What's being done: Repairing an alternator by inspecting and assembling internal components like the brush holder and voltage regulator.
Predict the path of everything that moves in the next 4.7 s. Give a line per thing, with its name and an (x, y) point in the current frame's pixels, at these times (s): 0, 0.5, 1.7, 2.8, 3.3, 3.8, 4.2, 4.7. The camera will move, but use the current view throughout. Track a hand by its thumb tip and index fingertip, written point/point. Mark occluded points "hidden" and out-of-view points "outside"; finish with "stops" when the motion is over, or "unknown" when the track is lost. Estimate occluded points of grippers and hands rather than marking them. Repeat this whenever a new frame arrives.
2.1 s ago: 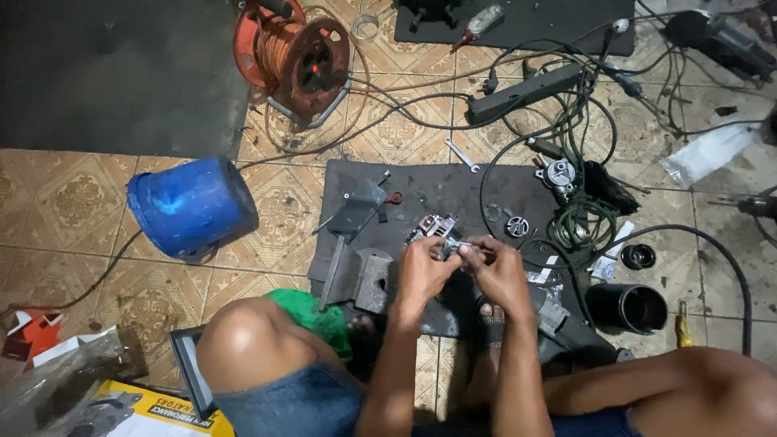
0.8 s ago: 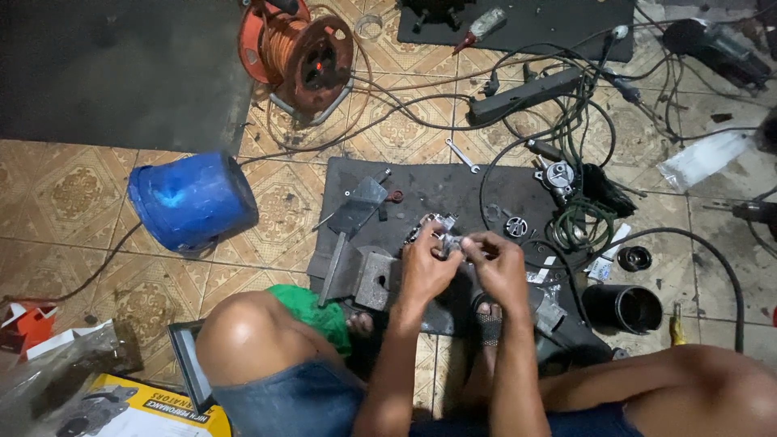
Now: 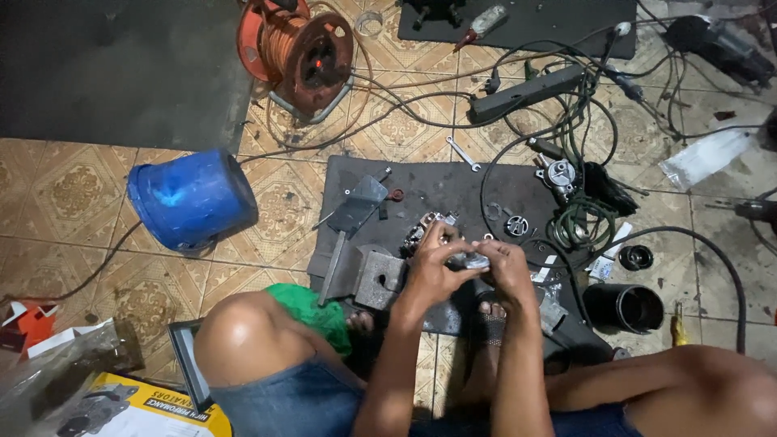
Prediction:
small grey alternator component: (471, 260) (468, 268) (474, 258) hidden hidden (476, 316) (480, 320) (487, 323)
small dark brown brush holder: hidden hidden hidden (455, 290) (458, 281) (468, 282) (482, 263) (513, 211)
left hand: (482, 268)/(471, 254) (482, 276)/(467, 264) (479, 268)/(471, 255) (465, 373)/(461, 368) (468, 344)/(469, 339) (476, 320)/(466, 319) (489, 335)/(468, 327) (487, 330)/(479, 327)
right hand: (479, 245)/(475, 253) (470, 252)/(468, 267) (480, 242)/(468, 252) (465, 295)/(465, 289) (464, 284)/(469, 284) (478, 279)/(477, 279) (477, 263)/(486, 263) (506, 212)/(519, 212)

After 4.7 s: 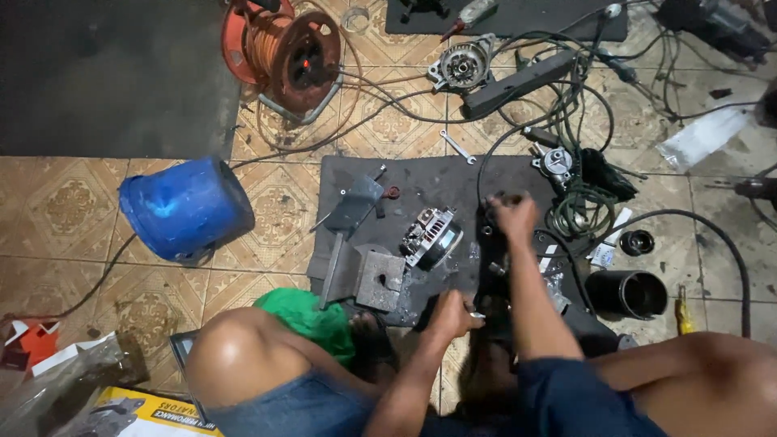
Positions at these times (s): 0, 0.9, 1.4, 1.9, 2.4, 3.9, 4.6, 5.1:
small grey alternator component: (476, 316) (453, 249) (451, 260) (443, 259) (447, 274) (434, 263) (437, 260) (453, 244)
small dark brown brush holder: (498, 200) (511, 188) stops
left hand: (477, 322)/(468, 319) (460, 258)/(453, 250) (462, 267)/(449, 261) (451, 269)/(440, 260) (451, 284)/(443, 273) (441, 267)/(433, 264) (457, 266)/(445, 263) (448, 251)/(449, 243)
right hand: (492, 201)/(506, 200) (463, 264)/(465, 251) (467, 258)/(462, 254) (459, 260)/(458, 248) (452, 283)/(452, 268) (451, 264)/(448, 253) (455, 254)/(450, 248) (469, 242)/(465, 233)

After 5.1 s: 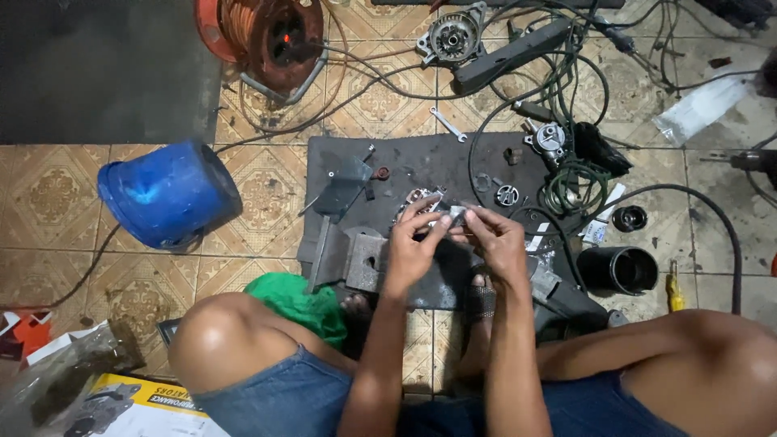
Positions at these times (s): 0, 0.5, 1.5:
left hand: (449, 222)/(450, 214) (455, 233)/(453, 220) (453, 247)/(444, 235)
right hand: (471, 214)/(466, 205) (460, 222)/(456, 197) (456, 238)/(448, 221)

